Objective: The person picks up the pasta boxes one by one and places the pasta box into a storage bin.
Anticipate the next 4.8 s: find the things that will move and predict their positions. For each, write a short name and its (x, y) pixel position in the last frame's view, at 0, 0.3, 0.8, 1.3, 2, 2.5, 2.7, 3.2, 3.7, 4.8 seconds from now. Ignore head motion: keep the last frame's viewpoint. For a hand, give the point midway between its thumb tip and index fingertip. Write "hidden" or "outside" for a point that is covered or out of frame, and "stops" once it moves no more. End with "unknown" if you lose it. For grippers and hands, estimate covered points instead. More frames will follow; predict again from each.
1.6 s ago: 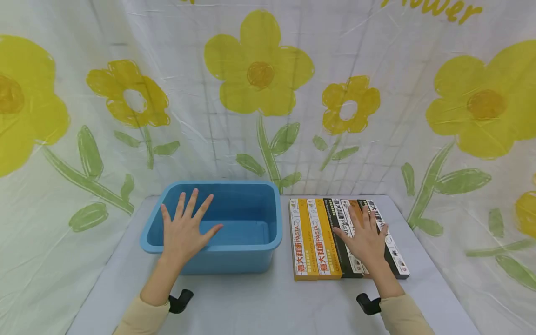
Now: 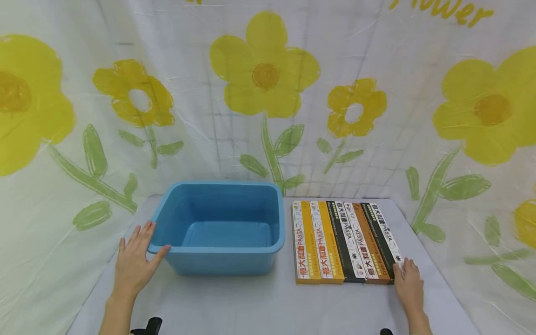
black and white pasta box: (384, 239) (384, 239) (384, 239) (384, 240) (385, 239) (385, 238) (385, 240) (387, 242) (389, 238) (358, 221)
right hand: (399, 262) (398, 268) (395, 269) (397, 269) (400, 272) (399, 273) (400, 274) (402, 277) (404, 273) (379, 255)

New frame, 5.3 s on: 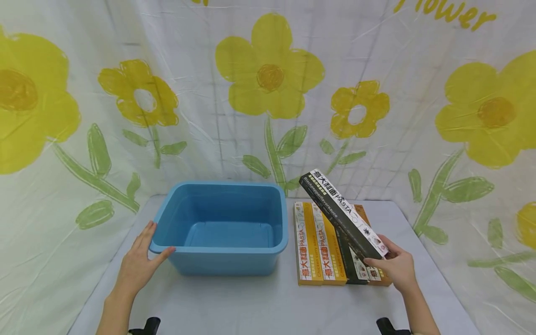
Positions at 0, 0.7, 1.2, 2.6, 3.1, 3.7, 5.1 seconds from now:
black and white pasta box: (343, 215) (315, 212) (294, 213) (247, 220) (236, 229) (231, 235) (225, 242)
right hand: (369, 248) (348, 240) (331, 236) (283, 220) (266, 223) (254, 228) (250, 240)

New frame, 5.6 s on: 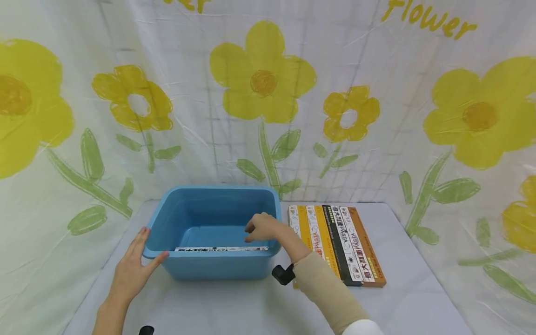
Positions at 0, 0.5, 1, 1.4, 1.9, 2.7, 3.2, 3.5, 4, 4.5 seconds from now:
right hand: (240, 237) (263, 227) (307, 245) (352, 255) (369, 263) (376, 269) stops

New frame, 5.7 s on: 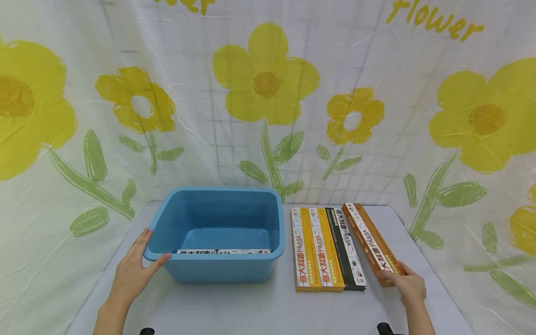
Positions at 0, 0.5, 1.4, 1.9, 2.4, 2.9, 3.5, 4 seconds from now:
brown and white pasta box: (372, 242) (364, 230) (338, 216) (325, 214) (311, 217) (298, 215) (288, 216) (276, 216)
right hand: (386, 268) (380, 256) (361, 243) (349, 240) (338, 239) (326, 235) (318, 232) (306, 227)

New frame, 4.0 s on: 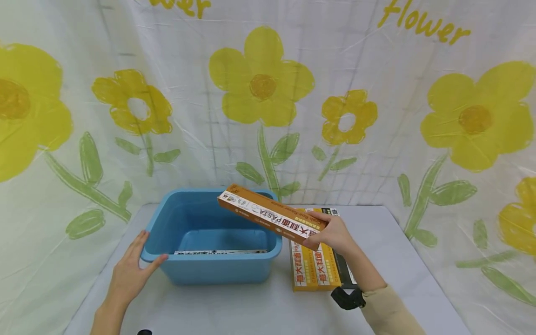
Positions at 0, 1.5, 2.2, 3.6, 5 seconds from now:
brown and white pasta box: (272, 216) (237, 223) (230, 231) (222, 238) (223, 238)
right hand: (302, 226) (257, 219) (242, 223) (242, 220) (341, 237)

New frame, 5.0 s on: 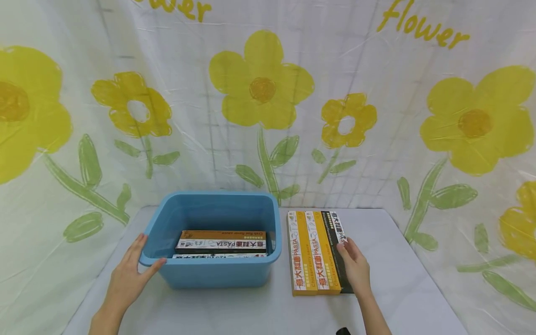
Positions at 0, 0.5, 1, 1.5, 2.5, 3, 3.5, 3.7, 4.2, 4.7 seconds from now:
black and white pasta box: (338, 248) (340, 249) (344, 251) (346, 251) (350, 239) (336, 227) (314, 219) (303, 218) (278, 220) (251, 228)
right hand: (341, 241) (346, 271) (352, 277) (354, 279) (367, 265) (358, 252) (341, 239) (332, 235) (311, 229) (285, 228)

